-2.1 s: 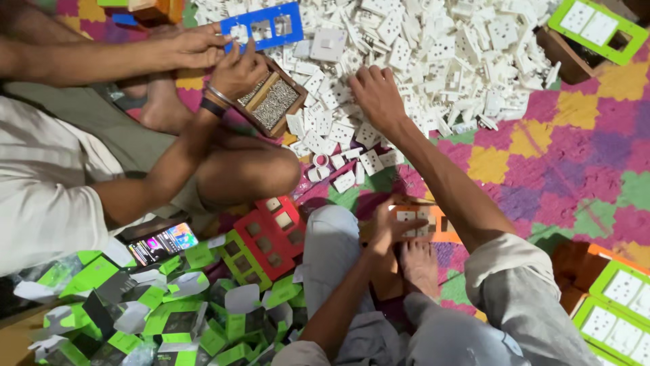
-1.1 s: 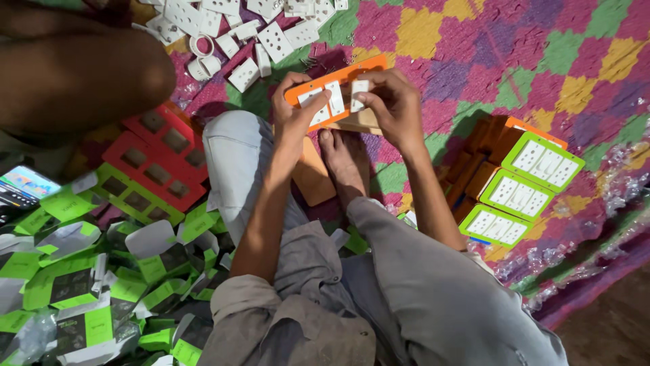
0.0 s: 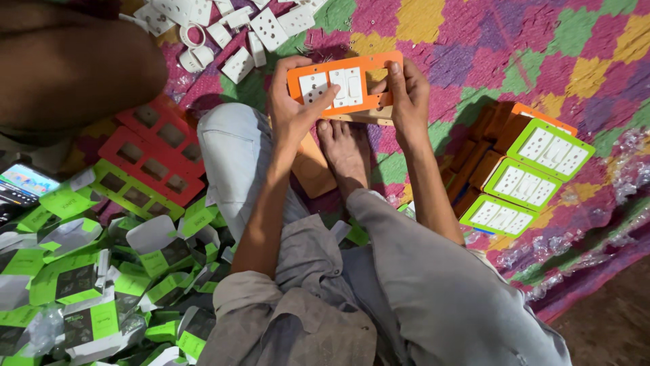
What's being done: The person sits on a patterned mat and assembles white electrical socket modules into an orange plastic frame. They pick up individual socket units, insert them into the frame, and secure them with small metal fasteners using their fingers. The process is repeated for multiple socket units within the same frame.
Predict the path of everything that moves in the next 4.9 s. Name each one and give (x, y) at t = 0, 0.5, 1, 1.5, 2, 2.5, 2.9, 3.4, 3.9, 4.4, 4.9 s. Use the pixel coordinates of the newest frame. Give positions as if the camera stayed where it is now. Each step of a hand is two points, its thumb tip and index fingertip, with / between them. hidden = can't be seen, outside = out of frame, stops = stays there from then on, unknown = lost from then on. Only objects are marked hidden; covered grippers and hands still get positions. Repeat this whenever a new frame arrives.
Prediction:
orange plastic frame: (345, 84) (335, 61) (305, 55) (282, 55) (284, 42) (276, 40) (261, 39) (265, 53) (286, 60) (286, 56) (288, 69)
white switch module: (353, 86) (340, 62) (309, 55) (295, 56) (308, 45) (286, 37) (269, 40) (270, 55) (291, 61) (293, 57) (295, 70)
small metal screw: hidden hidden hidden hidden hidden hidden hidden hidden hidden (302, 39) (292, 54)
left hand: (334, 88)/(307, 63) (334, 86)/(308, 21) (303, 83)/(293, 27) (284, 82)/(274, 25) (284, 72)/(272, 12) (275, 59)/(256, 6) (265, 61)/(247, 4) (280, 79)/(255, 18) (306, 85)/(282, 29) (304, 86)/(278, 6) (302, 91)/(285, 25)
right hand: (393, 63)/(380, 62) (381, 40)/(368, 45) (311, 79)/(306, 33) (296, 77)/(293, 39) (317, 51)/(323, 52) (300, 51)/(307, 64) (301, 29)/(310, 9) outside outside (321, 40)/(309, 27) (300, 61)/(300, 48)

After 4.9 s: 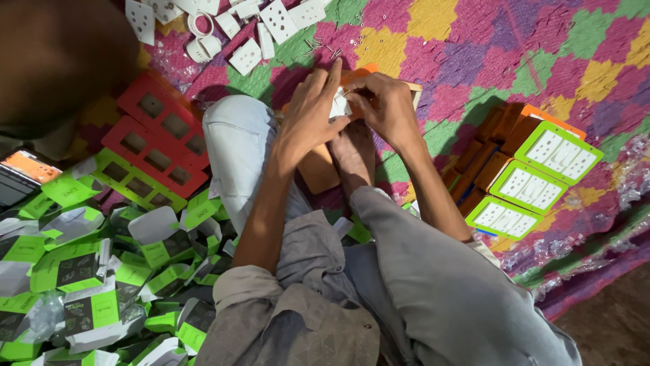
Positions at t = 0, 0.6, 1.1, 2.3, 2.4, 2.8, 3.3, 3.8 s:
orange plastic frame: (335, 102) (328, 111) (318, 110) (307, 96) (309, 94) (277, 45) (258, 54) (269, 54)
white switch module: (341, 103) hidden hidden (313, 95) (314, 94) (273, 56) (261, 53) (271, 50)
left hand: (346, 121)/(336, 61) (329, 135)/(327, 70) (314, 131)/(313, 64) (313, 117)/(299, 77) (314, 116)/(302, 74) (287, 81)/(259, 47) (235, 61)/(265, 40) (241, 60)/(275, 52)
right hand: (352, 98)/(352, 86) (332, 109)/(331, 95) (321, 108)/(323, 98) (332, 57)/(332, 59) (336, 46)/(333, 48) (380, 23)/(374, 30) (335, 53)/(338, 47) (334, 49)/(332, 43)

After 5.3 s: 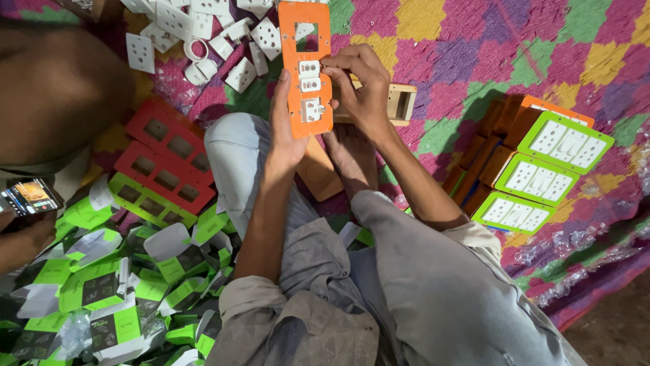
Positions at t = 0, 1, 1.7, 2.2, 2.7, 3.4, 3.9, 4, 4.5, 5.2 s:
orange plastic frame: (307, 68) (302, 77) (275, 86) (269, 89) (272, 98) (247, 106) (260, 112) (261, 111) (263, 114) (261, 118)
white switch module: (309, 68) (304, 76) (277, 86) (270, 90) (273, 99) (248, 104) (262, 111) (263, 111) (266, 117) (263, 122)
small metal nut: (322, 67) (318, 72) (290, 84) (285, 85) hidden hidden hidden hidden hidden hidden
small metal screw: hidden hidden hidden hidden hidden hidden hidden (294, 91) (280, 115) (276, 119)
left hand: (281, 74)/(310, 68) (271, 80)/(307, 72) (247, 95)/(283, 86) (240, 98)/(279, 89) (282, 109)/(264, 89) (251, 106)/(238, 93) (268, 116)/(254, 106) (269, 116)/(256, 108) (275, 122)/(258, 111) (273, 126)/(252, 111)
right hand: (328, 68)/(328, 59) (325, 91)/(325, 61) (294, 138)/(295, 88) (285, 134)/(292, 96) (297, 134)/(296, 108) (299, 85)/(296, 77) (292, 94)/(295, 88) (298, 93)/(302, 86) (289, 122)/(286, 114) (282, 125)/(281, 119)

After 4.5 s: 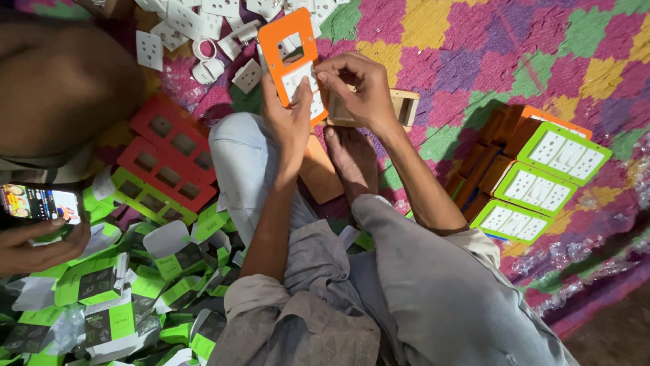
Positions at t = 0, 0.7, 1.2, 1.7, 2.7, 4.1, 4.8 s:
orange plastic frame: (294, 71) (290, 78) (290, 78) (290, 86) (294, 99) (297, 111) (297, 111)
white switch module: (297, 74) (292, 82) (292, 82) (292, 91) (297, 103) (298, 109) (298, 111)
small metal screw: (314, 70) (308, 77) (308, 78) (307, 87) (309, 98) hidden hidden
left hand: (305, 81)/(289, 68) (302, 86)/(281, 70) (302, 87)/(283, 72) (303, 97)/(284, 82) (306, 106)/(289, 96) (304, 109)/(289, 103) (303, 110)/(288, 104)
right hand: (323, 77)/(320, 69) (313, 83)/(312, 77) (316, 83)/(318, 75) (314, 93)/(314, 86) (316, 101)/(315, 94) (342, 83)/(347, 76) (321, 89)/(323, 85)

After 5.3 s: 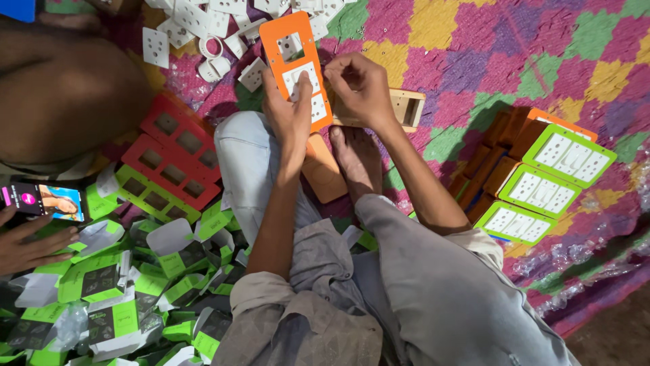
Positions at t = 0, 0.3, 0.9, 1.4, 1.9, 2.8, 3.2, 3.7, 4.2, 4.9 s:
orange plastic frame: (297, 74) (274, 77) (282, 83) (292, 86) (296, 89) (278, 84) (299, 83) (309, 93) (302, 97) (299, 95)
white switch module: (298, 74) (276, 77) (284, 84) (294, 91) (297, 95) (279, 90) (298, 92) (307, 102) (305, 102) (301, 100)
small metal screw: hidden (313, 66) (313, 81) (308, 88) (310, 93) (293, 86) hidden hidden hidden hidden
left hand: (304, 74)/(287, 65) (284, 77)/(261, 68) (292, 85)/(270, 77) (303, 92)/(283, 83) (306, 97)/(290, 85) (290, 90)/(271, 81) (308, 94)/(290, 81) (317, 106)/(299, 91) (312, 104)/(296, 93) (308, 102)/(290, 89)
right hand: (328, 73)/(330, 68) (323, 68)/(322, 58) (320, 87)/(323, 82) (314, 88)/(315, 85) (314, 93)/(318, 91) (296, 87)/(296, 81) (310, 84)/(305, 68) (317, 93)/(308, 85) (317, 86)/(312, 84) (320, 96)/(312, 85)

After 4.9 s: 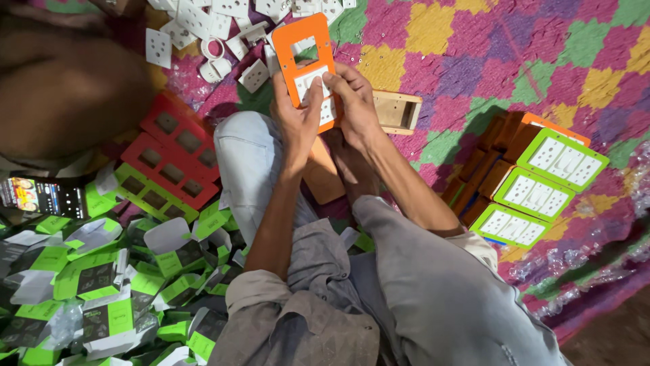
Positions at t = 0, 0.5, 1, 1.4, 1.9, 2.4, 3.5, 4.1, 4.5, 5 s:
orange plastic frame: (308, 73) (315, 53) (339, 97) (347, 97) (276, 52) (294, 61) (306, 68) (301, 70) (288, 71) (279, 73)
white switch module: (310, 78) (317, 52) (337, 97) (339, 103) (286, 70) (300, 76) (311, 83) (307, 85) (294, 87) (287, 87)
small metal nut: hidden hidden hidden hidden hidden (365, 63) (325, 80) (322, 81) (309, 81) (302, 82)
left hand: (318, 79)/(300, 65) (337, 90)/(267, 38) (340, 126)/(339, 79) (349, 129)/(330, 87) (240, 77)/(289, 46) (261, 76)/(299, 53) (275, 78)/(311, 62) (268, 82)/(306, 66) (256, 86)/(296, 68) (248, 84)/(288, 68)
right hand: (329, 75)/(321, 65) (352, 68)/(342, 72) (369, 76)/(372, 84) (417, 27)/(392, 46) (357, 63)/(354, 52) (366, 67)/(369, 64) (331, 82)/(332, 75) (315, 111)/(322, 75) (310, 124)/(319, 78) (303, 117)/(313, 99)

